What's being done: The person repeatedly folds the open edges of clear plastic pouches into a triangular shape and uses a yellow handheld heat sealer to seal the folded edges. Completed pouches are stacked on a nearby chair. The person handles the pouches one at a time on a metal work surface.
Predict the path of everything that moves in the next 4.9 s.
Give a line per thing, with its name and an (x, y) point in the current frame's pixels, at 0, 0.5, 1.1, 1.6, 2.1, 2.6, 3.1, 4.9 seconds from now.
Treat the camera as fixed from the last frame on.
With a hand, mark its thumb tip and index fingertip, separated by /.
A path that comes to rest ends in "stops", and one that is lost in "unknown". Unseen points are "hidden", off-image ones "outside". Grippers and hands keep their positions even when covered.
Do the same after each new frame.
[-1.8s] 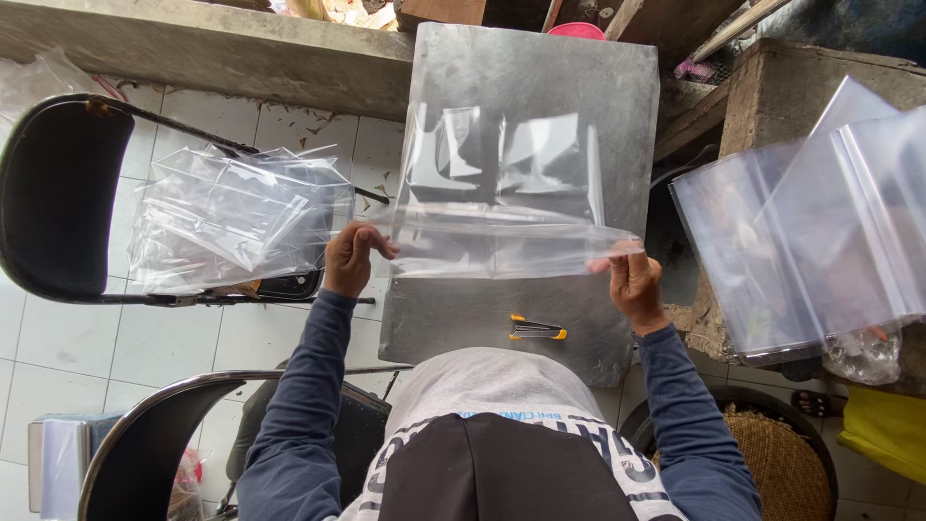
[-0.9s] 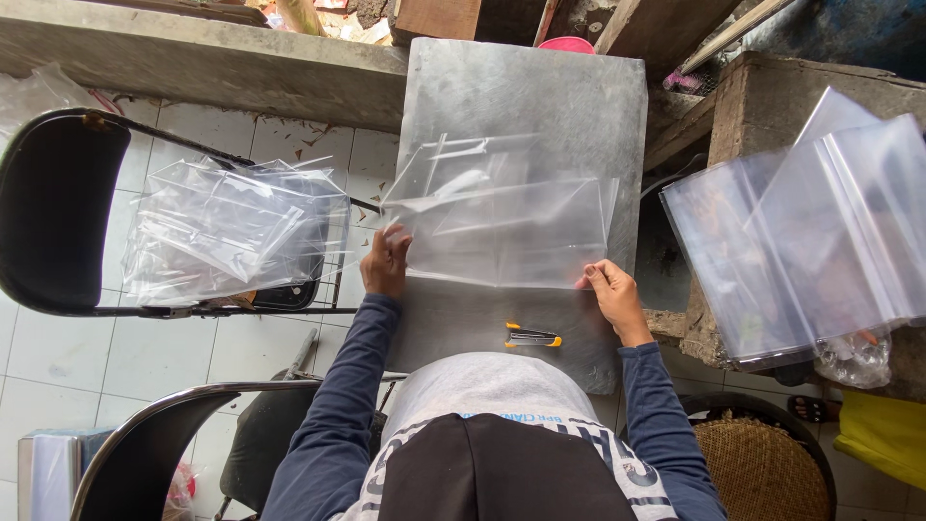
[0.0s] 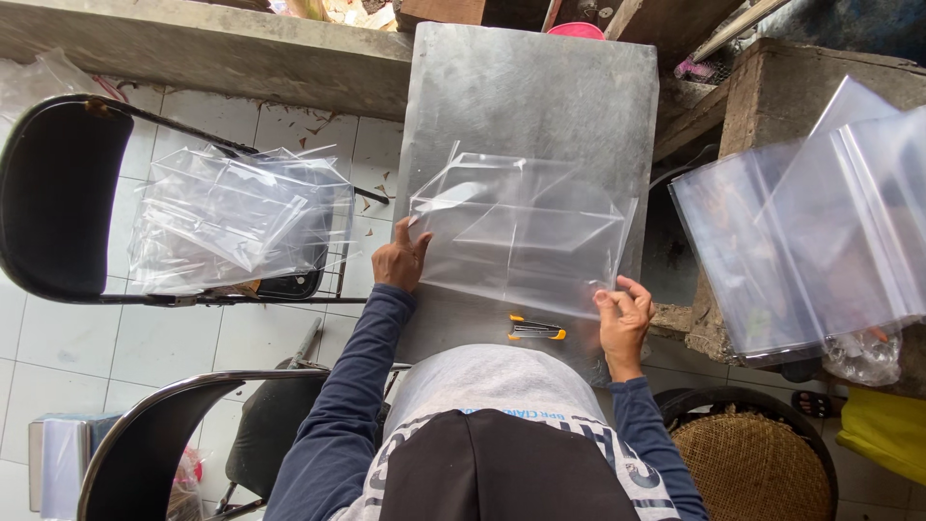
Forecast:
clear plastic pouch: (521, 234) (520, 239) (411, 210) (207, 181) (211, 208) (208, 209) (218, 213) hidden
left hand: (429, 235)/(409, 222) (436, 241)/(397, 216) (412, 254)/(420, 247) (228, 215)/(203, 205) (218, 247)/(222, 246) (216, 266)/(207, 272) (315, 274)/(299, 269) (378, 238)/(381, 231)
right hand: (594, 295)/(596, 302) (584, 295)/(609, 283) (470, 280)/(462, 251) (526, 264)/(526, 254) (585, 273)/(595, 262) (620, 281)/(629, 275) (701, 292)/(740, 268) unknown

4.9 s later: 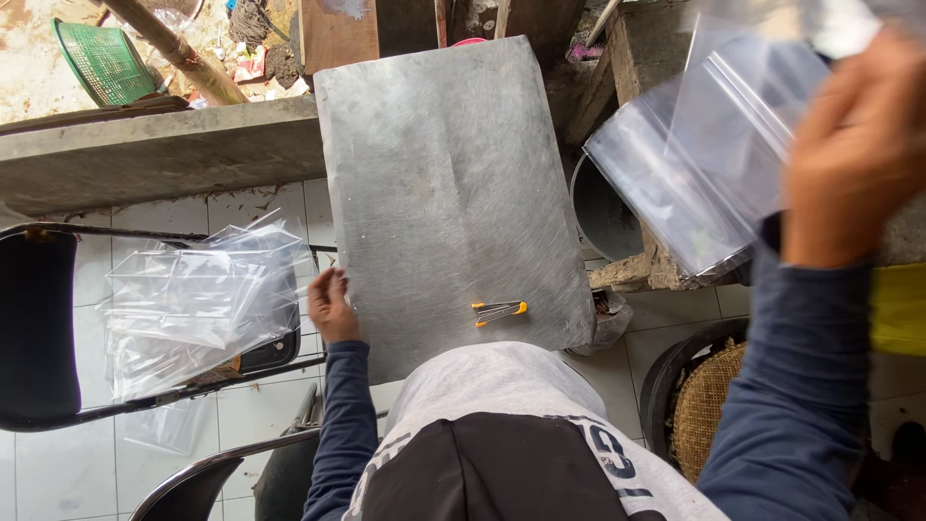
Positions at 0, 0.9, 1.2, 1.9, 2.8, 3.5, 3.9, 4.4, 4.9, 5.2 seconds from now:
clear plastic pouch: hidden (387, 218) (416, 214) (525, 184) (555, 193) (545, 168) (430, 169) (420, 161) (456, 180) (460, 193)
left hand: (338, 278)/(339, 272) (418, 244)/(411, 251) (448, 221)/(443, 211) (569, 241)/(576, 203) (618, 393)/(644, 389) (454, 293)/(450, 286) (416, 267)/(406, 241) (385, 214)/(348, 188) (430, 260)/(397, 236) (444, 288)/(434, 255)

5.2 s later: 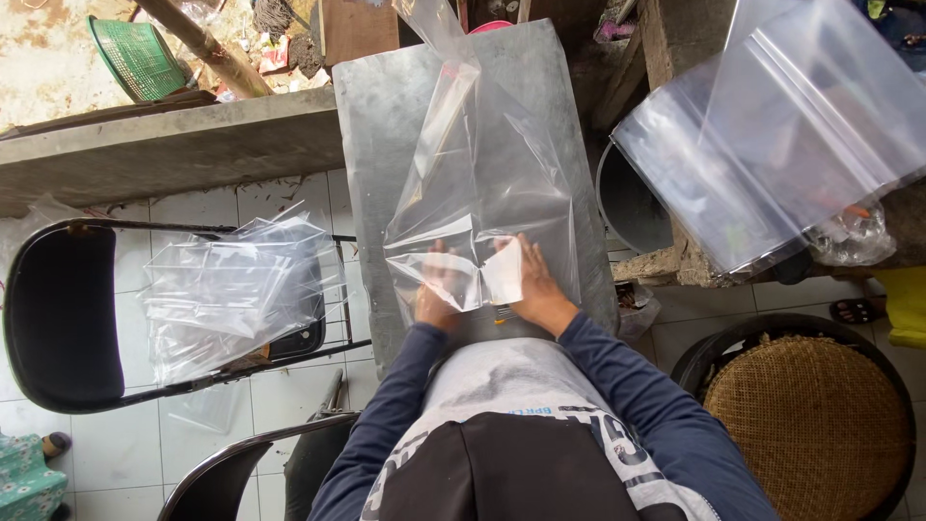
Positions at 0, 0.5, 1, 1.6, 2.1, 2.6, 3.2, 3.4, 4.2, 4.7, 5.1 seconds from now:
clear plastic pouch: (477, 188) (473, 181) (480, 182) (468, 175) (473, 177) (466, 172) (457, 162) (460, 158) (461, 169) stops
left hand: (462, 284)/(452, 252) (451, 233)/(451, 221) (463, 199)/(441, 200) (449, 151)/(416, 126) (389, 121)/(362, 115) (371, 124)/(359, 134) (347, 123)/(348, 120) (339, 130)/(338, 127) (314, 149)/(310, 141) (297, 150)/(306, 137) (282, 149)/(281, 146)
right hand: (496, 281)/(499, 239) (466, 223)/(466, 180) (498, 189)/(507, 162) (470, 146)/(487, 121) (520, 100)/(533, 77) (540, 86)/(551, 79) (555, 99)/(557, 91) (569, 103)/(590, 102) (600, 125)/(611, 106) (619, 119)/(647, 122) (619, 131)/(637, 140)

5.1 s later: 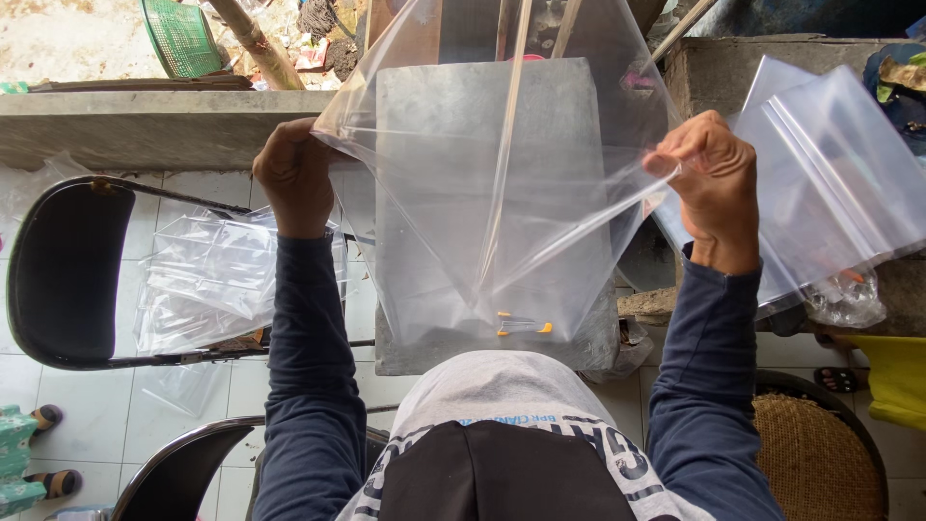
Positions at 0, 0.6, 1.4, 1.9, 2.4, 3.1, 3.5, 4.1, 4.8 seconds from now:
clear plastic pouch: (499, 174) (496, 162) (480, 185) (494, 191) (469, 185) (464, 176) (462, 184) (468, 182) (465, 176)
left hand: (327, 130)/(326, 126) (309, 85)/(315, 76) (465, 290)/(470, 288) (426, 282)/(416, 267) (471, 310)/(463, 304) (410, 225)/(407, 232) (409, 233)/(412, 233) (461, 177)/(461, 175) (466, 165)/(468, 164)
right hand: (648, 155)/(664, 166) (666, 47)/(649, 51) (557, 242)/(567, 227) (544, 229)/(558, 197) (542, 150)/(552, 111) (527, 229)/(531, 218) (531, 220)/(542, 219) (526, 219)/(540, 220) (525, 212)/(531, 196)

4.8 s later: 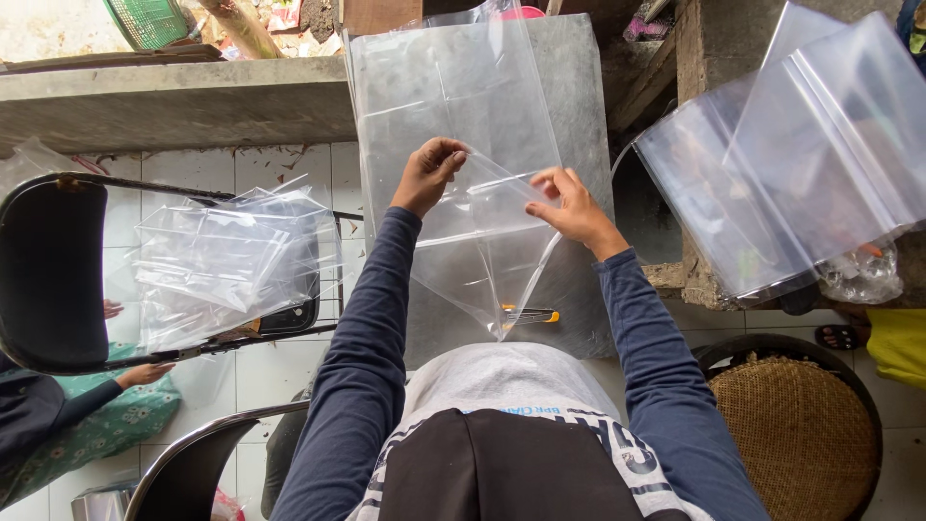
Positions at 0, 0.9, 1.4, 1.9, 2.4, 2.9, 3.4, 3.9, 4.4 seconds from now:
clear plastic pouch: (463, 166) (467, 172) (467, 169) (465, 172) (465, 168) (468, 169) (475, 161) stops
left hand: (464, 153)/(466, 152) (463, 164)/(464, 164) (467, 162)/(465, 160) (476, 168)/(468, 152) (467, 164)/(463, 167) (449, 222)/(438, 211) (400, 222)/(394, 222) (372, 199)/(375, 203) (392, 206)/(386, 206)
right hand: (528, 204)/(535, 186) (486, 121)/(495, 110) (486, 162)/(493, 167) (473, 154)/(475, 147) (472, 143)/(478, 142) (529, 214)/(522, 202) (557, 203)/(569, 207) (568, 187)/(588, 184) (566, 184)/(575, 184)

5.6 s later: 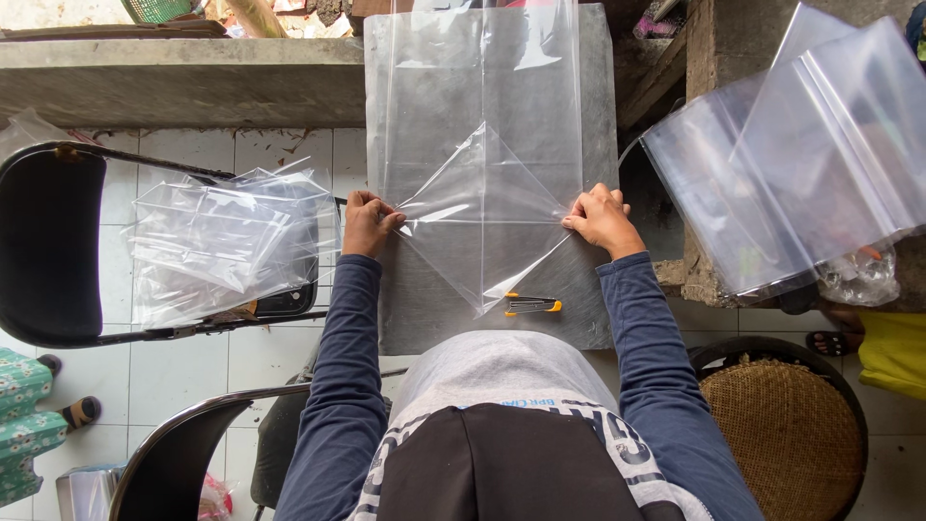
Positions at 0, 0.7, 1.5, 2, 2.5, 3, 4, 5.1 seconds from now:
left hand: (404, 217)/(392, 214) (493, 234)/(486, 202) (500, 291)/(497, 229) (499, 321)/(493, 249) (498, 308)/(488, 253) (495, 296)/(491, 255) (442, 209)/(404, 186) (471, 285)/(486, 259)
right hand: (563, 224)/(577, 222) (500, 195)/(499, 179) (468, 182)/(471, 146) (466, 170)/(470, 135) (467, 216)/(468, 179) (538, 210)/(557, 172) (476, 265)/(468, 229) (512, 286)/(497, 251)

